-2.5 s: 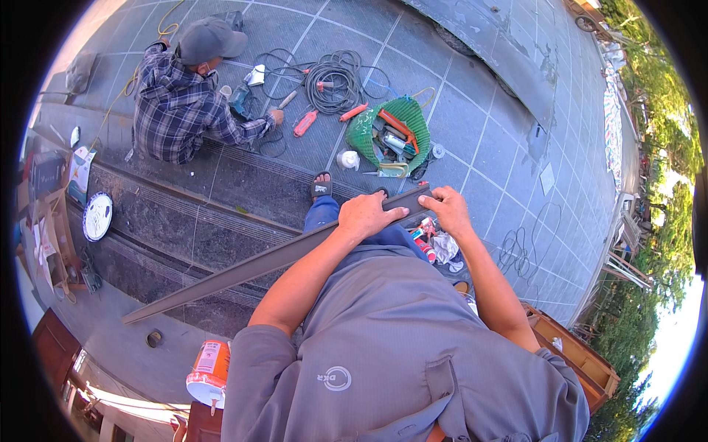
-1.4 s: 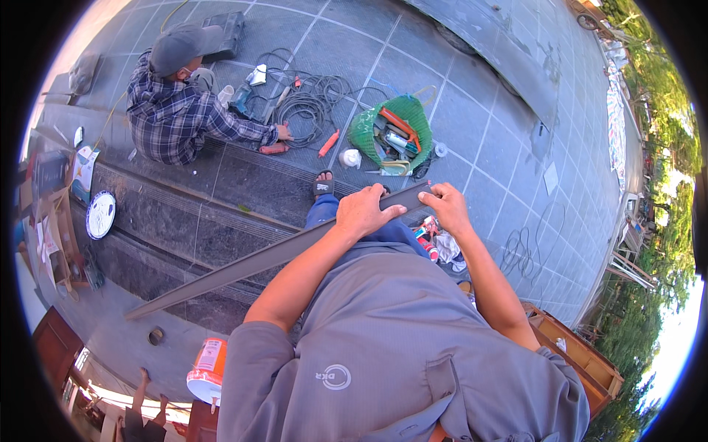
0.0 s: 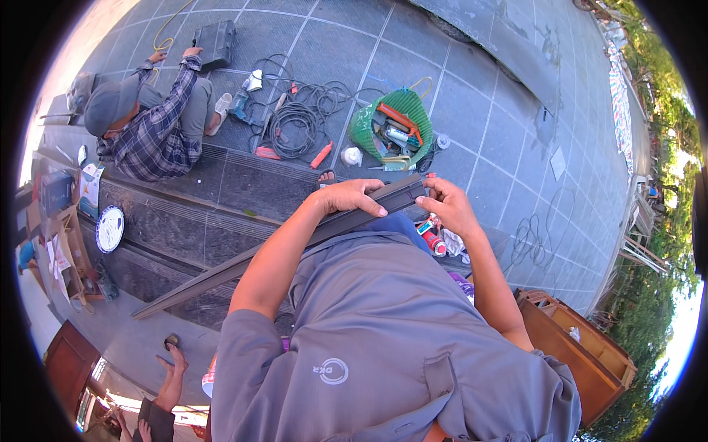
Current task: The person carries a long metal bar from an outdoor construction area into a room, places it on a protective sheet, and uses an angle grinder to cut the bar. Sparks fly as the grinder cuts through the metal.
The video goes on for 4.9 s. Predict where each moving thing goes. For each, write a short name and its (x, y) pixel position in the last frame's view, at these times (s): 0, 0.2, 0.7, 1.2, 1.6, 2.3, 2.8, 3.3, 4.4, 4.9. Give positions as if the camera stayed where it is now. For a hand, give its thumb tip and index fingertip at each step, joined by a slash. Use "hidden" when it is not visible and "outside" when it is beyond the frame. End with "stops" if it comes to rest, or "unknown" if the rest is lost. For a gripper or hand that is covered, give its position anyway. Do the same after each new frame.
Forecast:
long dark metal bar: (315, 234) (317, 234) (321, 233) (326, 236) (326, 237) (331, 237) (334, 226) (377, 196) (269, 265) (267, 280)
left hand: (387, 212)/(388, 198) (388, 211)/(391, 197) (391, 192)/(386, 198) (393, 196)/(386, 215) (395, 196)/(386, 216) (384, 203)/(371, 212) (375, 199)/(359, 196) (380, 209)/(363, 199) (386, 218)/(366, 203) (388, 227)/(369, 210)
right hand: (420, 200)/(423, 190) (420, 197)/(423, 188) (424, 185)/(421, 191) (431, 190)/(429, 200) (431, 190)/(430, 201) (420, 185)/(413, 199) (390, 188)/(396, 190) (394, 202)/(395, 194) (402, 205)/(401, 195) (406, 208)/(401, 206)

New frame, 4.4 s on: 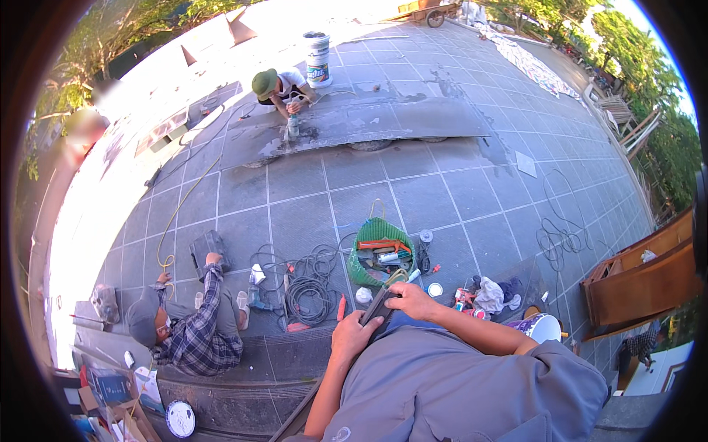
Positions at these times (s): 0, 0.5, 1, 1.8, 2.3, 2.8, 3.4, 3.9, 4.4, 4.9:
long dark metal bar: (317, 389) (322, 402) (293, 404) (246, 406) (180, 419) (156, 422) outside outside outside outside
left hand: (381, 319)/(366, 318) (388, 324)/(372, 322) (282, 408)/(277, 423) (226, 416)/(233, 406) (174, 436)/(181, 428) outside outside outside outside outside
right hand: (387, 304)/(385, 299) (393, 304)/(392, 305) (359, 269)/(366, 282) (308, 190)/(323, 187) (170, 239)/(181, 236) (121, 324)/(131, 324) (119, 394)/(126, 390) (118, 406)/(124, 404) (123, 419)/(130, 411) (107, 414)/(112, 414)

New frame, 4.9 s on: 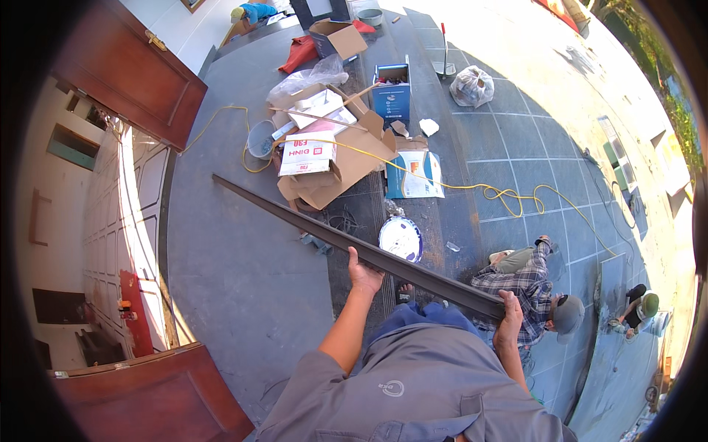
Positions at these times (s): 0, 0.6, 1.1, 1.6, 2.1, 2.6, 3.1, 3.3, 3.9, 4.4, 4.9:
long dark metal bar: (363, 252) (356, 224) (349, 215) (291, 179) (212, 189) (150, 202) (118, 206) (114, 213) (102, 223) (96, 218) (100, 224)
left hand: (350, 246)/(371, 247) (341, 281)/(346, 286) (305, 258)/(315, 267) (291, 165)/(316, 170) (197, 170)/(212, 166) (136, 196)/(141, 190) (116, 216)/(120, 209) (113, 224)/(115, 218) (97, 231)/(100, 224) (97, 226)/(101, 221) (100, 232)/(103, 227)
right hand: (509, 293)/(501, 292) (528, 256)/(515, 260) (537, 247)/(530, 254) (567, 183)/(569, 184) (445, 10)/(458, 10) (202, 8)/(212, 7) (128, 60)/(137, 57) (115, 77)/(121, 74) (99, 108)/(103, 104) (86, 130)/(89, 132) (89, 141)/(90, 139)

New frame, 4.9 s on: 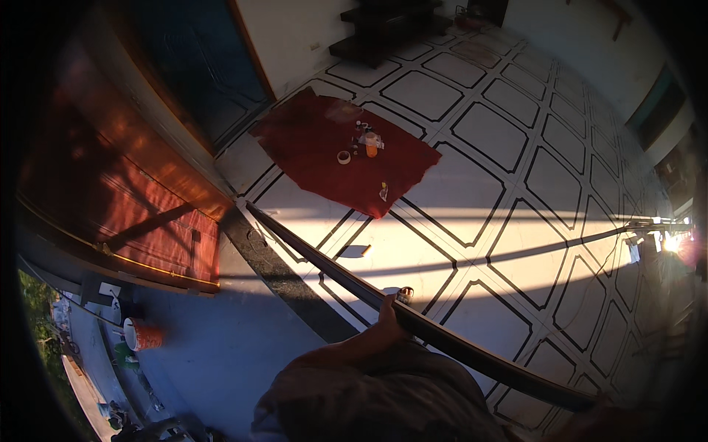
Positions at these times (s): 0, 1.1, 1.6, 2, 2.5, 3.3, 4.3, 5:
long dark metal bar: (400, 316) (490, 218) (502, 165) (515, 132) (543, 115) (583, 111) (617, 116) (635, 131)
left hand: (398, 294)/(411, 300) (488, 193)/(491, 201) (495, 148)/(499, 155) (511, 120)/(513, 127) (530, 105)/(529, 112) (553, 84)/(552, 92) (599, 99)/(597, 105) (621, 113)/(618, 118)
right hand: (604, 407)/(609, 402) (629, 261)/(628, 259) (622, 207)/(621, 208) (625, 202)/(623, 209) (625, 165)/(622, 167) (622, 144)/(618, 147) (640, 130)/(638, 133) (654, 144)/(651, 146)

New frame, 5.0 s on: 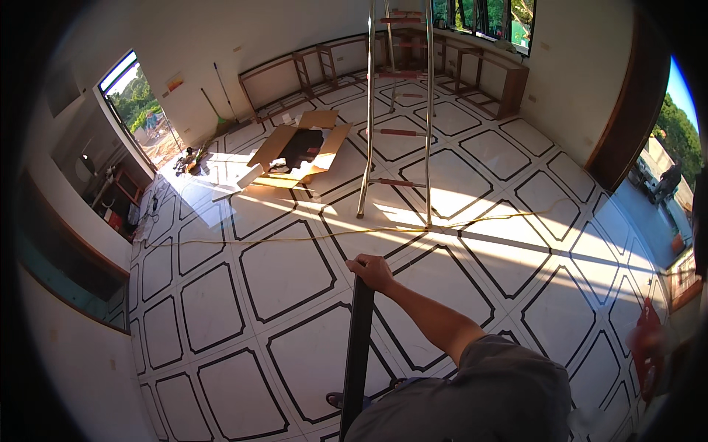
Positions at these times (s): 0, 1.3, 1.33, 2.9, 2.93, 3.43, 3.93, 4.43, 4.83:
long dark metal bar: (356, 359) (196, 275) (193, 273) (134, 215) (132, 215) (127, 207) (125, 204) (121, 201) (122, 196)
left hand: (313, 428)/(325, 421) (188, 321)/(201, 321) (185, 317)/(198, 317) (131, 245)/(137, 246) (130, 244)/(136, 245) (124, 233)/(130, 235) (125, 230)/(130, 231) (119, 226)/(123, 228) (120, 218)/(124, 221)
right hand: (348, 263)/(355, 269) (221, 176)/(227, 181) (217, 175)/(222, 180) (144, 165)/(147, 168) (144, 165)/(146, 168) (135, 170)/(137, 172) (127, 173)/(130, 174) stops

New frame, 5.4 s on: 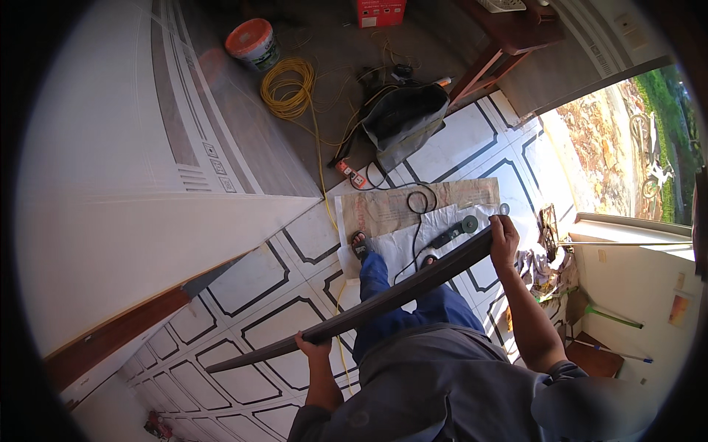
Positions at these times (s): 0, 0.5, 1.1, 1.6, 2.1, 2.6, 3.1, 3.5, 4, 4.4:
long dark metal bar: (360, 315) (338, 293) (354, 269) (378, 252) (386, 217) (368, 215) (365, 202) (368, 201) (372, 206) (376, 206)
left hand: (298, 332)/(308, 322) (283, 315)/(296, 307) (291, 305)/(302, 299) (305, 295)/(314, 293) (382, 240)/(364, 244) (412, 206)/(400, 205) (401, 193)/(389, 192) (400, 191)/(390, 190) (402, 193)/(397, 199) (403, 195)/(398, 199)
right hand: (495, 219)/(492, 222) (465, 195)/(464, 196) (455, 179)/(455, 181) (456, 177)/(456, 178) (442, 173)/(445, 173) (433, 152)/(437, 150) (405, 151)/(397, 136) (422, 170)/(414, 158) (429, 181)/(429, 179) (411, 255)/(415, 236)

